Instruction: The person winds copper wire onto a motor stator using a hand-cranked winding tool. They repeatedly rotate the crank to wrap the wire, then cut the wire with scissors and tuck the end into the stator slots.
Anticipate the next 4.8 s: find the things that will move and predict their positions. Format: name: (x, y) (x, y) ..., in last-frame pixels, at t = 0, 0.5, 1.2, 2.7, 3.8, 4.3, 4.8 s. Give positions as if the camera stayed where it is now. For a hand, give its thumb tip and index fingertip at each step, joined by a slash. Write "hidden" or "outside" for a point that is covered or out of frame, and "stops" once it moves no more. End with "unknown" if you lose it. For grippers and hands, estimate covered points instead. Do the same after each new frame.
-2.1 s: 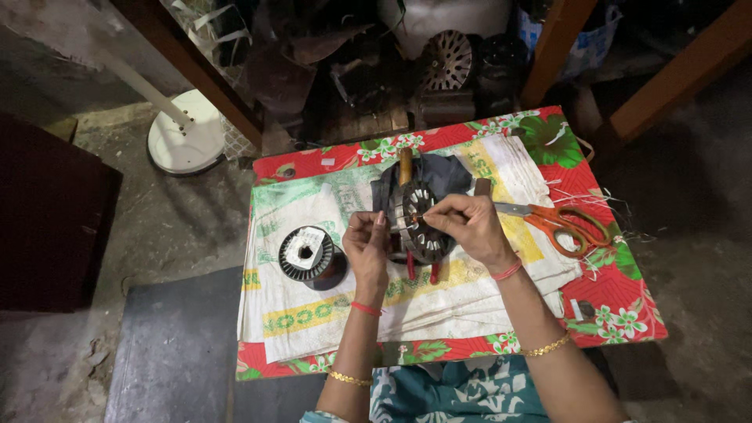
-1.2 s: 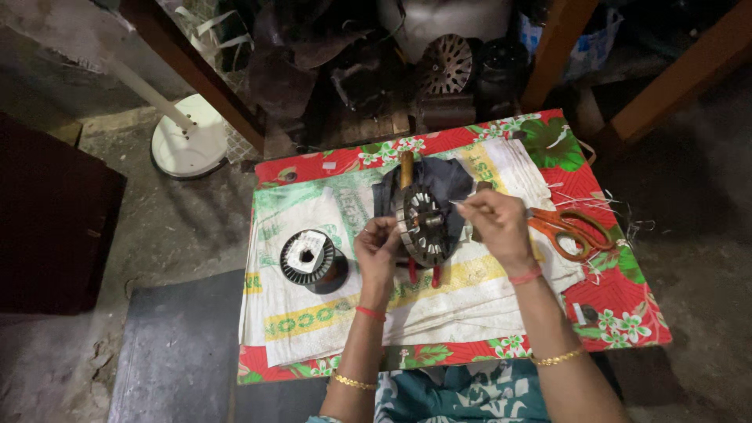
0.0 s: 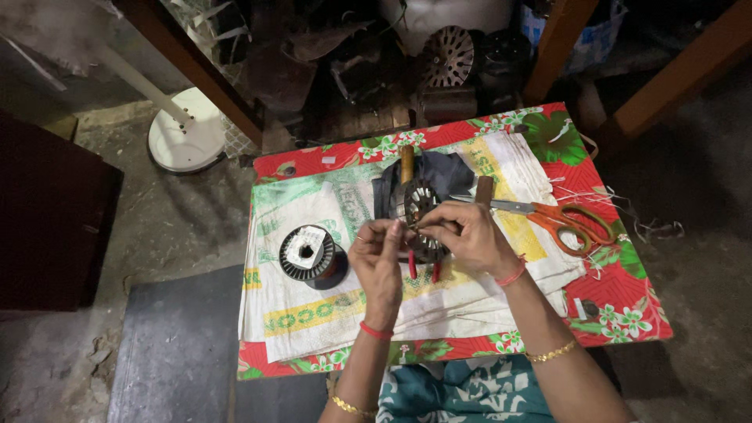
thin copper wire strand: (407, 226) (404, 222) (412, 205) (404, 226) (415, 214) (444, 238) (456, 241)
left hand: (394, 224)/(398, 226) (385, 218)/(387, 223) (389, 210)/(392, 216) (383, 220)/(390, 220) (394, 218)/(398, 216) (406, 244)/(410, 245) (374, 299)/(372, 294)
right hand: (425, 232)/(424, 225) (422, 226)/(425, 222) (437, 202)/(440, 206) (422, 233)/(423, 228) (435, 213)/(436, 214) (499, 233)/(506, 244) (492, 232)/(503, 249)

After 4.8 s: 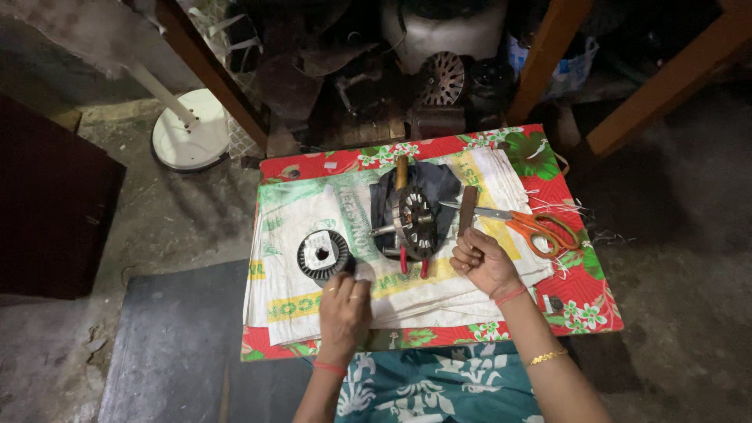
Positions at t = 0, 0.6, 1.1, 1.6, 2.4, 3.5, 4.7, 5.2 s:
left hand: (367, 287)/(365, 282) (322, 285)/(319, 277) (337, 274)/(315, 265) (347, 232)/(338, 235) (347, 224)/(351, 212) (309, 304)/(295, 279) (305, 271)/(314, 271) (329, 195)/(333, 193)

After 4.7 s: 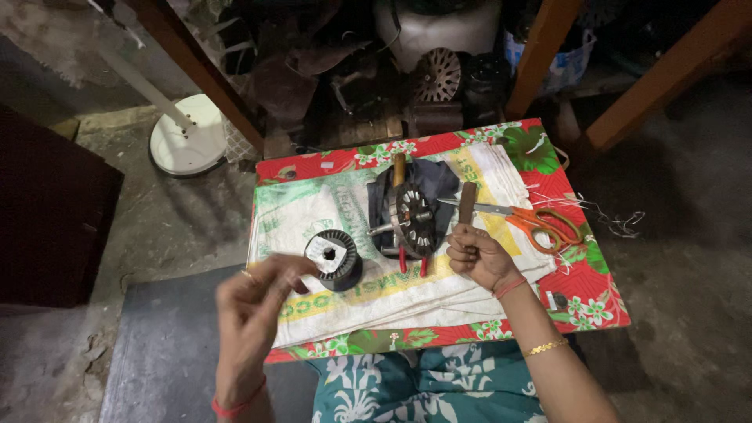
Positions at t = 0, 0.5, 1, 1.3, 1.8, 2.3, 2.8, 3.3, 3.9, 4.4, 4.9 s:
thin copper wire strand: (439, 234) (440, 233) (439, 235) (439, 237) (450, 217) (461, 228) (458, 248) (457, 273) (453, 269) (386, 290) (411, 276)
left hand: (295, 274)/(305, 275) (317, 196)/(321, 194) (475, 390)/(478, 379) (463, 403)/(446, 392) (422, 358)/(456, 318) (377, 345)/(349, 305) (371, 354)/(348, 306) (354, 325)/(313, 284) (356, 375)/(354, 348) (339, 335)/(344, 293) (413, 301)/(402, 279)
right hand: (461, 236)/(473, 244) (460, 238)/(472, 245) (460, 239)/(473, 245) (463, 242)/(473, 248) (478, 214)/(486, 223) (491, 229)/(496, 237) (481, 253)/(484, 253) (483, 279)/(485, 278) (486, 247)/(495, 230) (467, 248)/(473, 225) (423, 275)/(425, 270)

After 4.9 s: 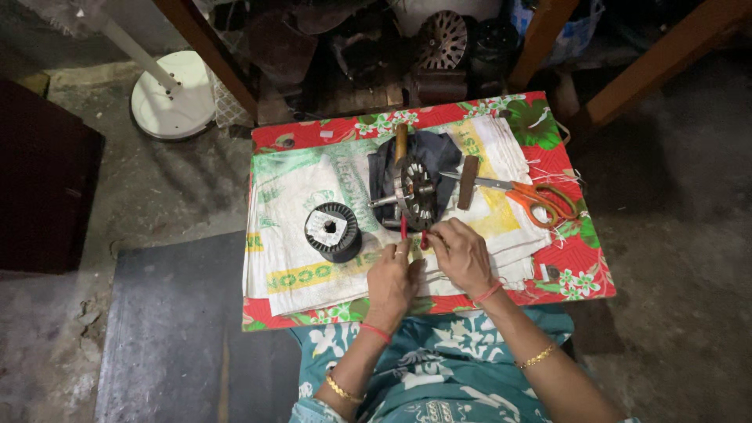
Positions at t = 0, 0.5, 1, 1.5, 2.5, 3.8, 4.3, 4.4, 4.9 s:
thin copper wire strand: (418, 239) (444, 258) (423, 205) (441, 203) (409, 192) (398, 187) (400, 181) (406, 184) (431, 183)
left hand: (418, 263)/(408, 241) (422, 251)/(419, 242) (423, 243)/(426, 226) (434, 214)/(439, 195) (404, 191)/(405, 197) (380, 179)/(383, 187) (387, 176)/(390, 181) (390, 177)/(396, 182) (389, 189)/(386, 182)
right hand: (431, 238)/(433, 232) (463, 263)/(468, 254) (427, 186)/(428, 175) (449, 212)/(451, 209) (423, 195)/(419, 189) (414, 194)/(415, 190) (414, 179)/(419, 182) (422, 181)/(427, 185) (468, 181)/(473, 185)

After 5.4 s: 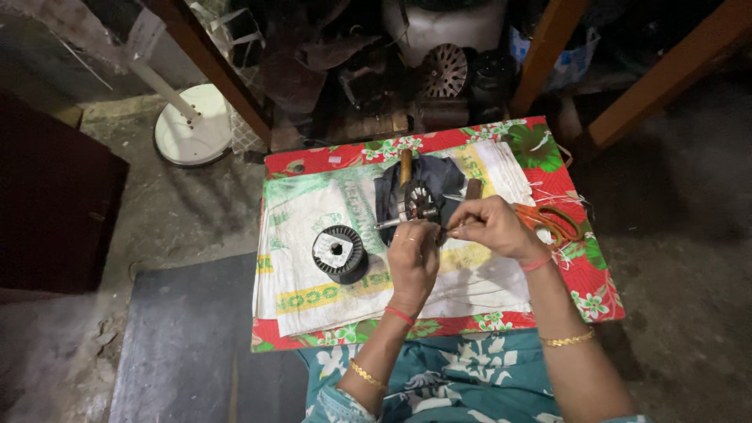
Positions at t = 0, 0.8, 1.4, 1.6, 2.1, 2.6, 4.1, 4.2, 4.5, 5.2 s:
thin copper wire strand: (443, 231) (400, 216) (398, 217) (399, 218) (404, 206) (432, 210) (447, 223) (447, 222) (447, 223) (420, 203)
left hand: (430, 237)/(433, 230) (386, 210)/(388, 214) (380, 208)/(380, 212) (384, 206)/(383, 214) (391, 207)/(392, 209) (386, 217)/(389, 215) (408, 207)/(401, 217) (408, 207)/(401, 217) (410, 208)/(403, 221) (415, 215)/(406, 228)
right hand: (452, 233)/(450, 227) (415, 221)/(412, 218) (413, 224)/(413, 219) (415, 224)/(415, 222) (421, 203)/(425, 206) (475, 208)/(476, 208) (456, 222)/(465, 225) (456, 222)/(464, 225) (457, 224)/(465, 226) (428, 214)/(427, 193)

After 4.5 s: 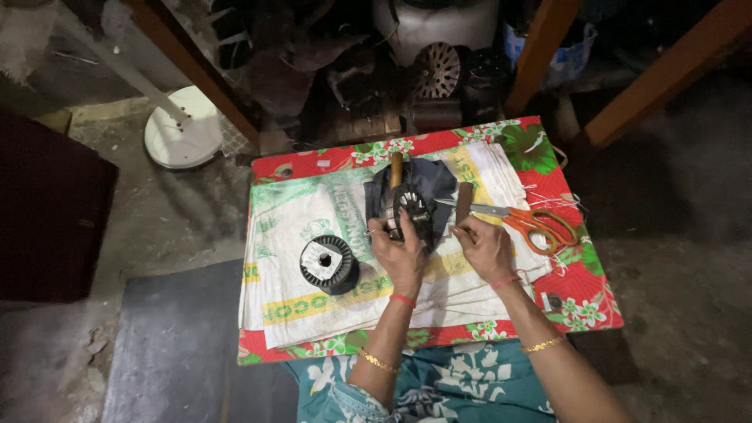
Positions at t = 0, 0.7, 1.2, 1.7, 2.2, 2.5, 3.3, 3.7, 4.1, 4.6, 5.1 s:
thin copper wire strand: (442, 227) (412, 208) (428, 231) (412, 229) (393, 225) (389, 224) (392, 213) (428, 217) (448, 237) (404, 232) (385, 227)
left hand: (402, 213)/(395, 226) (408, 220)/(400, 233) (424, 251)/(420, 222) (417, 243)/(418, 245) (380, 219)/(381, 224) (373, 214)/(373, 218) (380, 212)/(380, 217) (388, 225)/(384, 219) (433, 244)/(428, 222) (406, 241)/(408, 241) (369, 223)/(374, 223)
right hand: (452, 228)/(460, 230) (421, 219)/(419, 198) (432, 237)/(435, 230) (430, 239)/(420, 226) (414, 228)/(410, 223) (408, 230)/(407, 226) (408, 213)/(409, 214) (464, 213)/(464, 214) (471, 244)/(471, 246) (414, 237)/(407, 227) (405, 233)/(403, 223)

